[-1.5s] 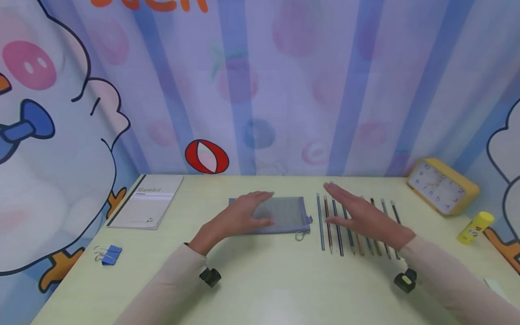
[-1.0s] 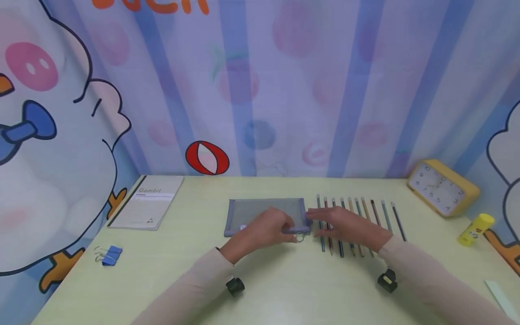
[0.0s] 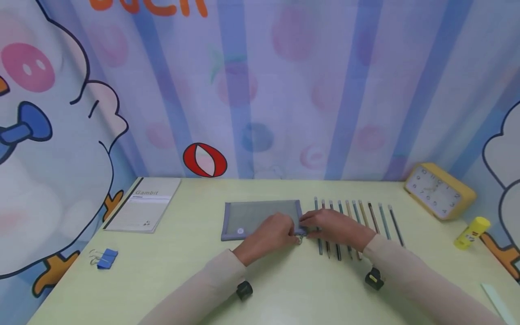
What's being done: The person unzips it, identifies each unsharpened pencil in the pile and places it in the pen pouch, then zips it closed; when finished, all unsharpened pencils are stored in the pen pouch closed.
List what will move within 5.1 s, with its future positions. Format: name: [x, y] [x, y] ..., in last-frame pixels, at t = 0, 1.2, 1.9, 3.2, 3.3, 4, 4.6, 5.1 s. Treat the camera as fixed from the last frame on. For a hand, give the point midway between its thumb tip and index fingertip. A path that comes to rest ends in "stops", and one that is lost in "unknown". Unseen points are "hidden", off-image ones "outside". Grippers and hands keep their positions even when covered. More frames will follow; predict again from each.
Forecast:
purple mesh pen pouch: [262, 218] [258, 219] [255, 215] [260, 208] [260, 208] [260, 209] [261, 212] [263, 212]
left hand: [291, 236] [294, 219] [281, 210] [209, 203] [212, 204] [224, 211] [236, 202] [247, 204]
right hand: [300, 228] [299, 219] [297, 210] stops

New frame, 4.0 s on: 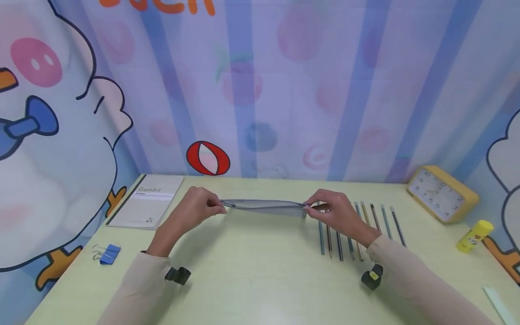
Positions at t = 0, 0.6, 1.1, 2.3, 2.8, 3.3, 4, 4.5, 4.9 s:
left hand: [227, 209] [238, 200] [249, 202] [246, 209] stops
right hand: [302, 206] [301, 206] [300, 206] [298, 204] [324, 203] [356, 194] [373, 210] [375, 220] [376, 223]

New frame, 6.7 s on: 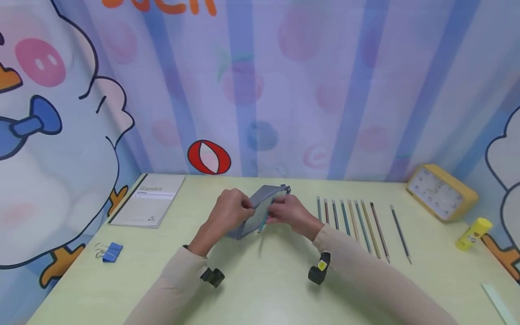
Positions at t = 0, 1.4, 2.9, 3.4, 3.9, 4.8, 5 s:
olive-gold unsharpened pencil: [371, 228] [371, 228] [371, 228] [371, 228] [378, 224] [352, 199] [333, 209]
right hand: [267, 207] [270, 202] [357, 205] [356, 210] [359, 217] [334, 195] [314, 201]

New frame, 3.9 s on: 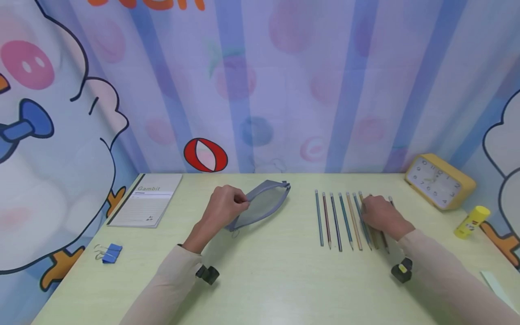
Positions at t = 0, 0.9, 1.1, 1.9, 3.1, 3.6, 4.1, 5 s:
olive-gold unsharpened pencil: [369, 223] [341, 201] [322, 210] [263, 205] hidden hidden hidden hidden
right hand: [357, 210] [331, 189] [311, 196] [260, 196] [264, 195] [300, 188] [339, 194] [342, 201]

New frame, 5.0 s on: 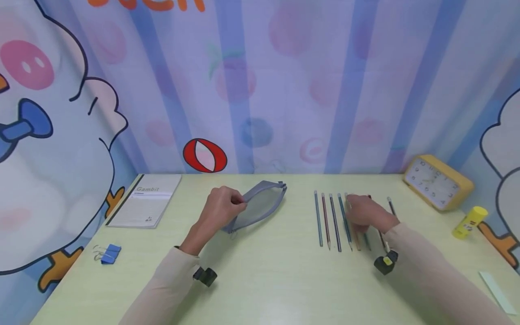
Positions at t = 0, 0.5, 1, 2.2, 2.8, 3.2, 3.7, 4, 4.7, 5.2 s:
orange unsharpened pencil: [354, 227] [355, 228] [357, 227] [307, 211] [261, 210] [255, 208] [257, 196] [255, 195] [250, 198] [251, 198]
right hand: [342, 202] [342, 209] [341, 211] [297, 195] [259, 195] [258, 198] [254, 194] [251, 197] [275, 193] [308, 188]

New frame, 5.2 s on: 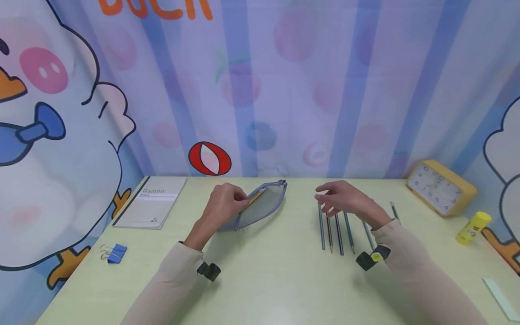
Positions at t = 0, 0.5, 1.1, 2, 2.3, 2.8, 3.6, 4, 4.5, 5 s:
dark blue unsharpened pencil: [338, 228] [338, 228] [338, 228] [339, 231] [331, 212] [279, 213] [251, 208] [253, 197] stops
right hand: [311, 191] [326, 202] [327, 211] [327, 213] [319, 201] [275, 200] [252, 199] [254, 200] [272, 198] [302, 197]

